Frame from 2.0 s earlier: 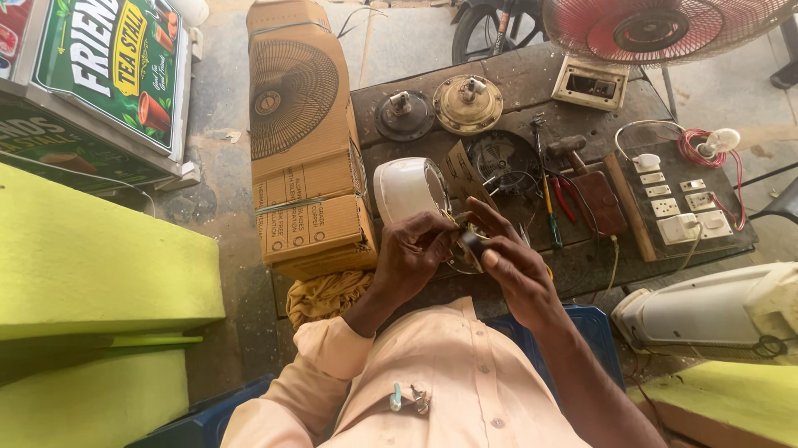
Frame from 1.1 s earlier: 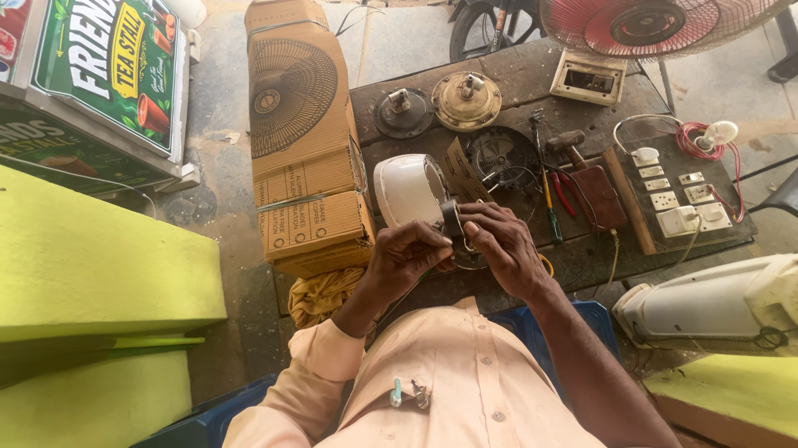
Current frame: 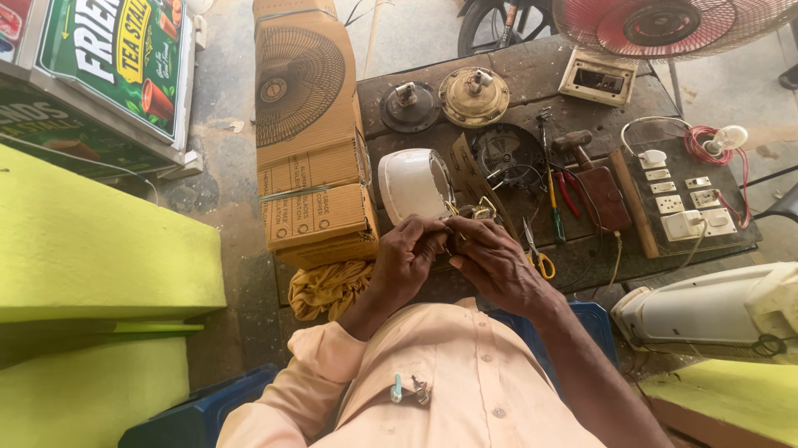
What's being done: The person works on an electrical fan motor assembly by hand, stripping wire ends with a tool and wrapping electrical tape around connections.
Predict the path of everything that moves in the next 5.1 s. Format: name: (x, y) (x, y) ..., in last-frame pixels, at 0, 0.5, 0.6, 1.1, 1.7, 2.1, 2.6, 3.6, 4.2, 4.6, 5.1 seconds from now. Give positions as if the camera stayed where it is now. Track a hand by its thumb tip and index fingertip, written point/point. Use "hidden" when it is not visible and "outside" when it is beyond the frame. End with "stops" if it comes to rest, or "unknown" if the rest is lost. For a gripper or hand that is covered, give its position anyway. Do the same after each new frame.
black electrical tape roll: (451, 239) (446, 258) (444, 261) (455, 265) (449, 237) (451, 238) (459, 227) (453, 238) (451, 244) (448, 263) (455, 256)
left hand: (444, 237)/(444, 229) (442, 239)/(439, 235) (442, 240)/(437, 235) (441, 267)/(450, 258) (443, 269)/(435, 234) (450, 271)/(446, 241) (451, 251)/(449, 236) (448, 249)/(448, 232) (437, 248)/(435, 236) (439, 254)/(439, 243) (440, 256)/(447, 241)
right hand: (454, 263)/(452, 248) (445, 280)/(454, 274) (440, 289)/(451, 277) (470, 255)/(451, 261) (455, 264)/(450, 250) (459, 263)/(456, 238) (461, 260)/(472, 216) (458, 254)/(465, 234) (450, 267)/(451, 261) (464, 267)/(450, 261) (463, 264)/(455, 250)

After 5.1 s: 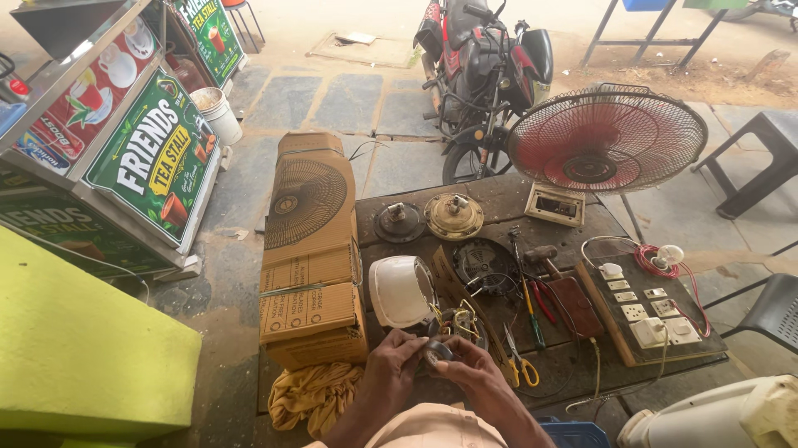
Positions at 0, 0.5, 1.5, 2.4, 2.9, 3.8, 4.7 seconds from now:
black electrical tape roll: (436, 355) (434, 355) (432, 354) (432, 342) (428, 339) (426, 353) (426, 352)
left hand: (422, 354)/(429, 339) (424, 364)/(429, 349) (427, 378)/(425, 336) (428, 361)/(433, 337) (423, 355)/(426, 337) (420, 356)/(420, 344) (420, 370)/(416, 342)
right hand: (444, 362)/(437, 349) (436, 356)/(431, 355) (444, 348)/(423, 362) (436, 354)/(432, 354) (430, 352)/(428, 349) (428, 368)/(435, 376) (438, 344)/(415, 349)

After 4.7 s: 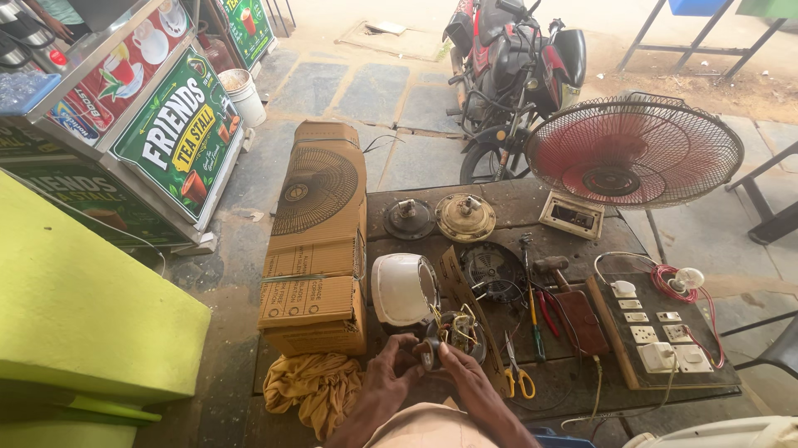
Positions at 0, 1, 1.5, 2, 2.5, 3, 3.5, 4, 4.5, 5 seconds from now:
black electrical tape roll: (429, 353) (430, 362) (422, 367) (423, 372) (422, 385) (420, 391) hidden hidden hidden hidden
left hand: (422, 371)/(420, 342) (419, 371)/(425, 357) (416, 376)/(420, 360) (414, 374)/(418, 361) (421, 387)/(426, 385) (417, 390)/(419, 390) (439, 413)/(440, 405) (440, 436)/(428, 430) (404, 443)/(390, 446) (403, 371)/(401, 380)
right hand: (443, 347)/(418, 349) (426, 375)/(427, 370) (428, 381)/(425, 377) (429, 387)/(435, 390) (426, 400)/(430, 395) (425, 410)/(427, 397) (462, 418)/(462, 417) (457, 434)/(479, 428) (575, 408)/(562, 400) (494, 403)/(501, 406)

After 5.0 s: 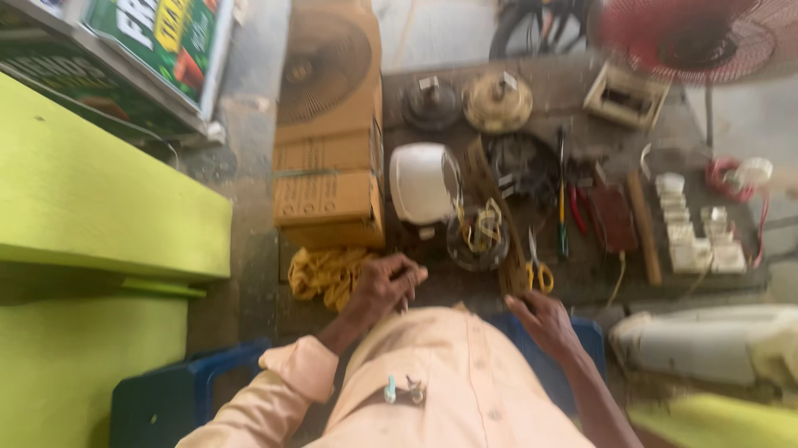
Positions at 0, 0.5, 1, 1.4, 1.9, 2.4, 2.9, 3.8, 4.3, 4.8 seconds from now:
left hand: (422, 274)/(420, 282) (420, 279)/(419, 278) (428, 289)/(425, 295) (448, 285)/(450, 283) (498, 255)/(493, 250) (500, 230)/(498, 220) (482, 221)/(489, 191) (477, 218)/(482, 210) (486, 222)/(479, 195) (491, 229)/(481, 197)
right hand: (512, 301)/(518, 304) (476, 308)/(487, 293) (459, 297)/(465, 285) (469, 296)/(472, 285) (499, 263)/(495, 253) (515, 237)/(510, 231) (489, 222)/(488, 213) (491, 218)/(486, 213) (489, 215)/(486, 208) (491, 214)/(488, 204)

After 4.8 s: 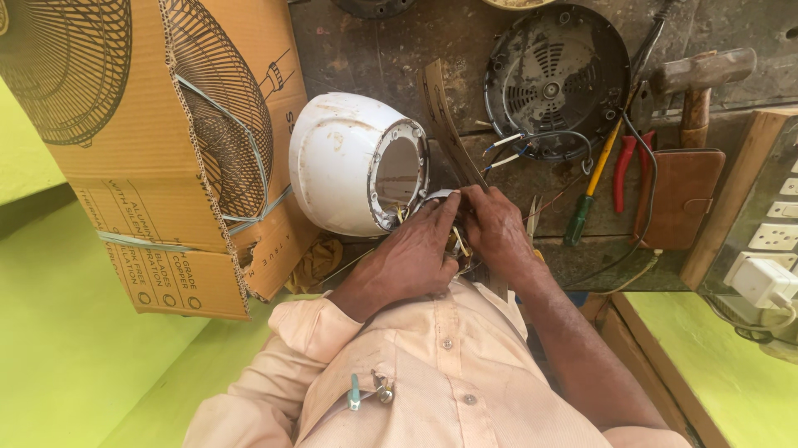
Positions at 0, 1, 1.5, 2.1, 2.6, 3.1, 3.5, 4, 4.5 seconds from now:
left hand: (448, 262)/(450, 190) (450, 262)/(447, 193) (452, 262)/(446, 196) (455, 254)/(452, 196) (440, 228)/(459, 206) (455, 220)/(460, 209) (442, 221)/(448, 217) (435, 218)/(436, 219) (439, 218)/(441, 215)
right hand: (465, 213)/(462, 198) (465, 217)/(466, 215) (464, 211)/(465, 212) (463, 218)/(464, 215) (470, 217)/(467, 206) (468, 211)/(463, 212) (462, 217)/(459, 207) (463, 224)/(456, 214) (462, 224)/(458, 214)

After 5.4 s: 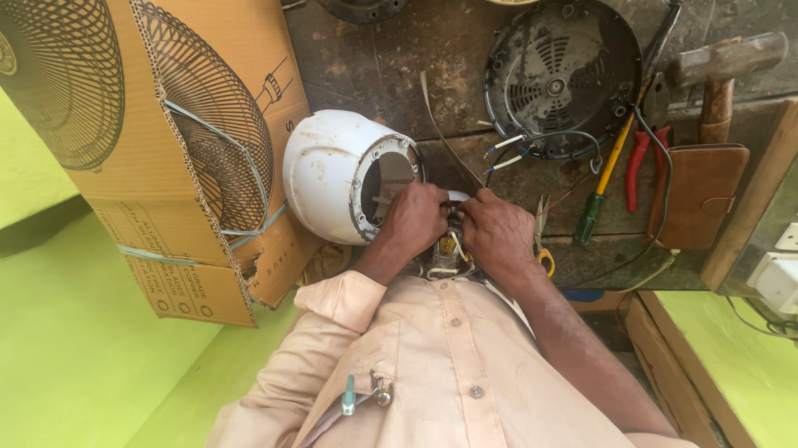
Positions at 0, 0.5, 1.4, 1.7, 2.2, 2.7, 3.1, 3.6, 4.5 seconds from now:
right hand: (465, 213)/(463, 211) (463, 213)/(468, 213) (465, 213)/(466, 212) (465, 217)/(466, 213) (463, 214)/(464, 206) (459, 214)/(460, 209) (459, 215)/(461, 210) (460, 218)/(460, 214) (531, 226)/(533, 217)

